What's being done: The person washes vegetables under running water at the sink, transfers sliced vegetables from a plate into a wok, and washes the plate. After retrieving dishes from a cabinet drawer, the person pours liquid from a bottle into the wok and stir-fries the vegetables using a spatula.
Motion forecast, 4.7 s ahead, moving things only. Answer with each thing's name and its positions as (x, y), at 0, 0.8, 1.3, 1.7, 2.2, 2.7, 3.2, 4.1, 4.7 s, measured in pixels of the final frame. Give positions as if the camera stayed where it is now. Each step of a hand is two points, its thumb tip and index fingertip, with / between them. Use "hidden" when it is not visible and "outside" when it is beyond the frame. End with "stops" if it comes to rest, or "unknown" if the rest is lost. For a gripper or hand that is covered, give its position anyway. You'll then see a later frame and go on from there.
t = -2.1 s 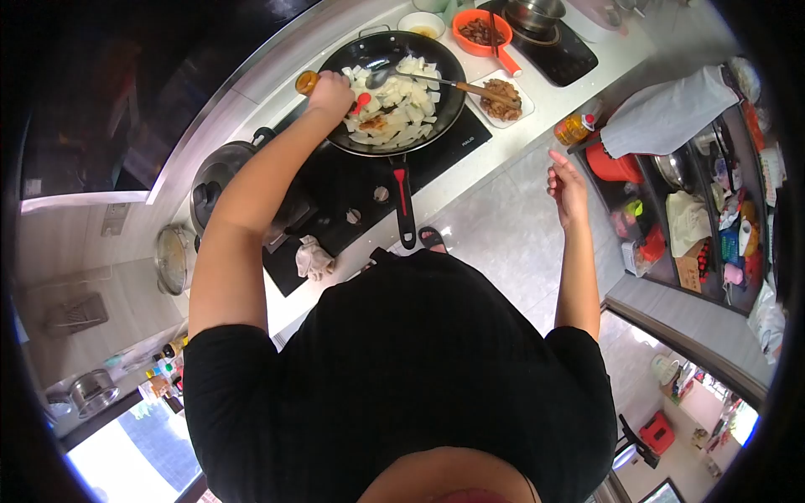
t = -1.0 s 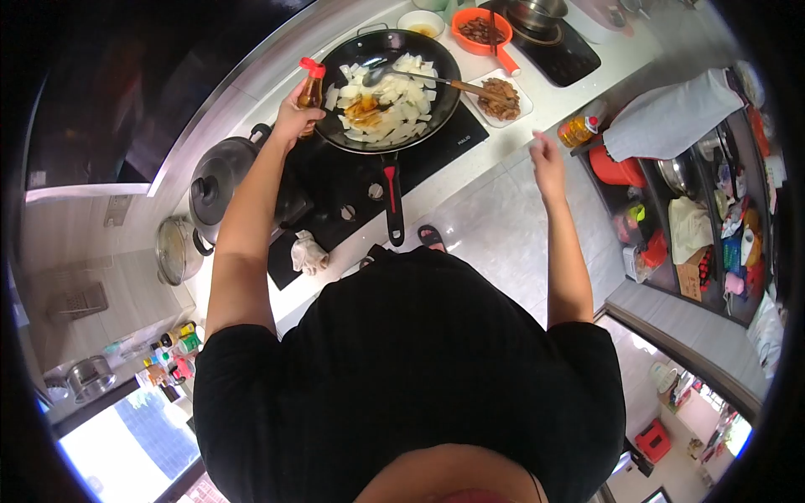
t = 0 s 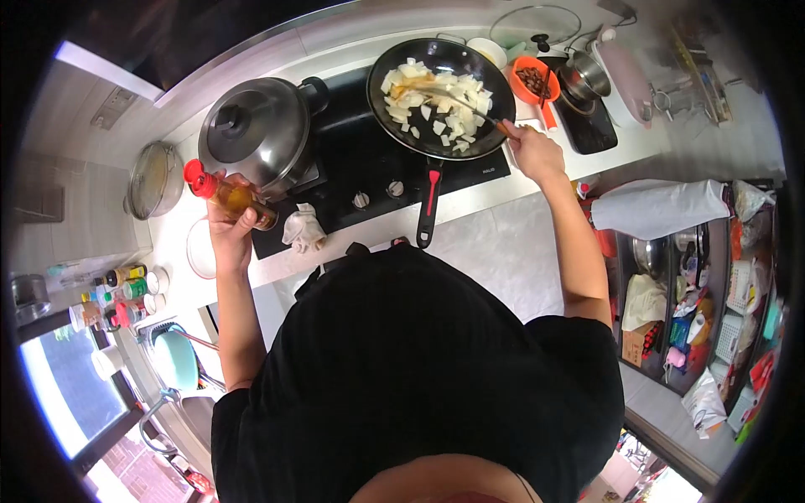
amber sauce bottle with red flip cap: (237, 199) (262, 202) (278, 211) (287, 195) (298, 172) (290, 193) (286, 203) (268, 213) (273, 215)
metal spatula with wooden handle: (473, 111) (493, 126) (467, 111) (510, 134) (514, 91) (469, 136) (507, 97) (493, 73) (543, 125)
left hand: (256, 210)/(227, 169) (283, 217)/(253, 171) (296, 222)/(263, 176) (281, 205)/(266, 155) (247, 175)/(272, 124) (247, 197)/(260, 146) (247, 210)/(250, 156) (232, 225)/(233, 167) (241, 227)/(241, 172)
right hand: (515, 141)/(506, 123) (539, 146)/(526, 132) (512, 134)/(499, 120) (564, 143)/(549, 131) (553, 112)/(542, 107) (522, 157)/(511, 141) (538, 126)/(533, 118) (526, 103)/(521, 90) (595, 133)/(575, 123)

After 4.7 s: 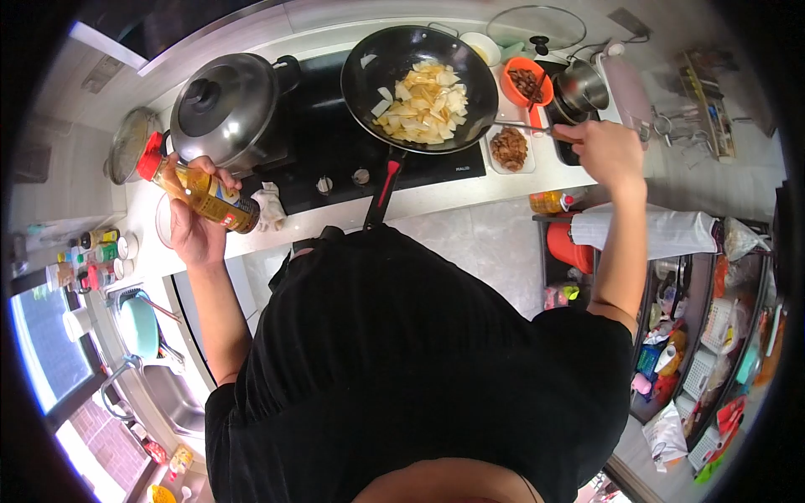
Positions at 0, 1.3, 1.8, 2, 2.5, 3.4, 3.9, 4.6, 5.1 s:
amber sauce bottle with red flip cap: (205, 195) (194, 197) (193, 198) (193, 199) (190, 201) (185, 208) (183, 212) (130, 242) (101, 232)
metal spatula with wooden handle: (518, 126) (467, 91) (468, 106) (504, 113) (508, 81) (479, 79) (464, 114) (476, 124) (464, 107)
right hand: (574, 140)/(554, 127) (507, 123)/(502, 111) (523, 124)/(505, 111) (561, 133)/(545, 118) (543, 114)/(538, 102) (511, 120)/(508, 107) (507, 147)/(504, 134) (499, 142)/(509, 112) (475, 159)/(495, 119)

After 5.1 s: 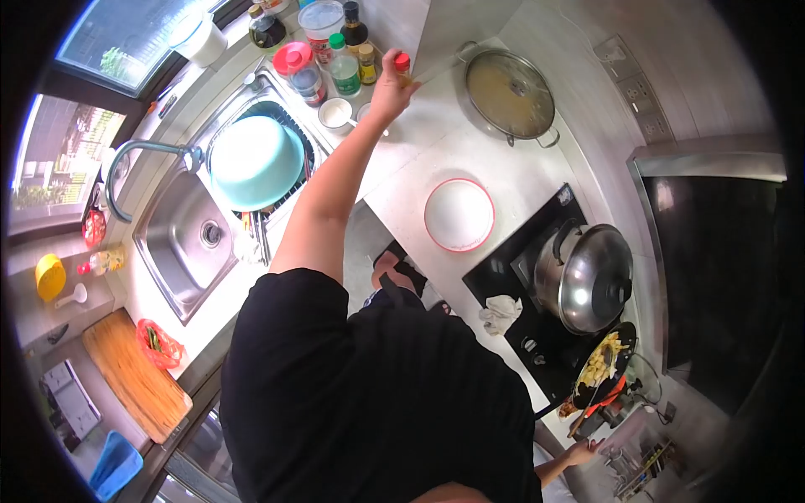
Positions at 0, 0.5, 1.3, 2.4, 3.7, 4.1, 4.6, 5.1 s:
dark sauce bottle with red label: (306, 79) (306, 79) (316, 99) (594, 391) (598, 380) (571, 397) (469, 288) (297, 77)
small red bottle cap: (293, 58) (293, 58) (309, 79) (621, 486) (615, 460) (608, 437) (527, 319) (295, 56)
left hand: (419, 84)/(399, 53) (402, 93)/(382, 61) (358, 108)/(320, 76) (592, 415)/(607, 404) (595, 399)/(616, 392) (572, 421)/(598, 411) (484, 313)/(509, 284) (311, 76)/(287, 62)
right hand: (588, 440)/(606, 439) (589, 441)/(608, 438) (610, 389)/(629, 377) (617, 479)/(626, 477) (608, 454)/(619, 452) (602, 437)/(612, 426) (531, 302)/(533, 289) (525, 311)/(523, 296)

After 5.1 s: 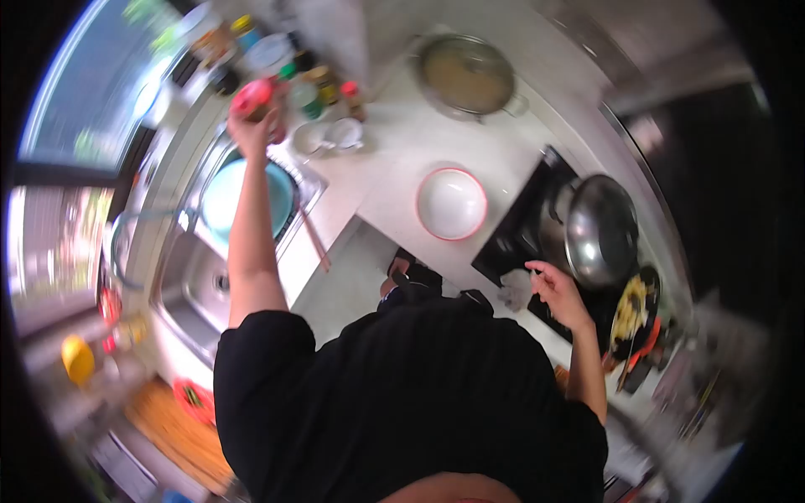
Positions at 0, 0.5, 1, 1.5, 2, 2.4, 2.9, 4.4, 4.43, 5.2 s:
metal spatula with wooden handle: (633, 345) (633, 345) (634, 343) (633, 360) (648, 370) (651, 358) (639, 343) (650, 394) (648, 390) (633, 348)
left hand: (274, 111)/(248, 105) (289, 107)/(257, 94) (516, 310)/(521, 292) (581, 387)/(600, 364) (577, 382)/(600, 361) (576, 380)/(599, 359) stops
right hand: (534, 280)/(529, 265) (623, 362)/(629, 354) (622, 375)/(633, 365) (626, 389)/(633, 377) (650, 395)/(653, 384) (652, 382)/(655, 372) (640, 366)/(639, 358) (654, 411)/(659, 399) (653, 408)/(657, 397) (629, 376)/(631, 367)

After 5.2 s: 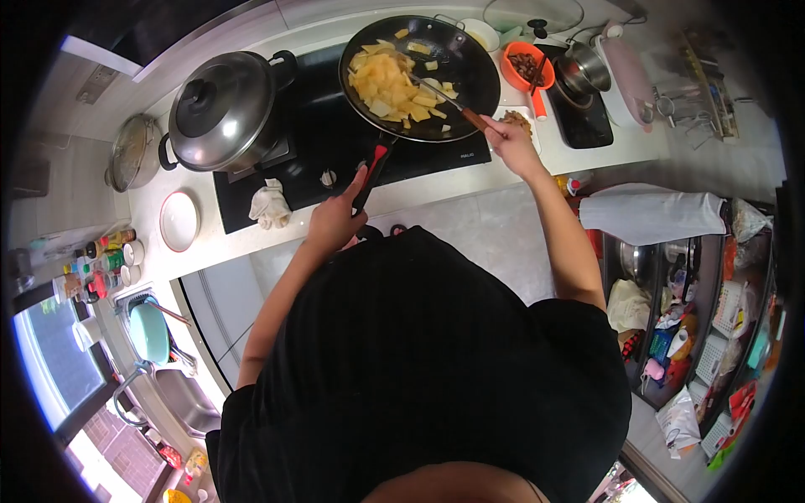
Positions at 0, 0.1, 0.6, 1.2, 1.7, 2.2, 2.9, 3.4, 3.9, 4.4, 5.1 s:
metal spatula with wooden handle: (448, 99) (446, 103) (490, 69) (514, 110) (510, 80) (445, 105) (457, 98) (469, 101) (448, 103) (495, 97) (456, 98)
right hand: (487, 130)/(482, 118) (492, 141)/(487, 125) (515, 104)/(514, 91) (566, 128)/(552, 112) (542, 111)/(542, 103) (489, 144)/(485, 129) (491, 127)/(485, 120) (509, 136)/(507, 124) (506, 126)/(495, 109) (540, 120)/(537, 113) (498, 137)/(494, 121)

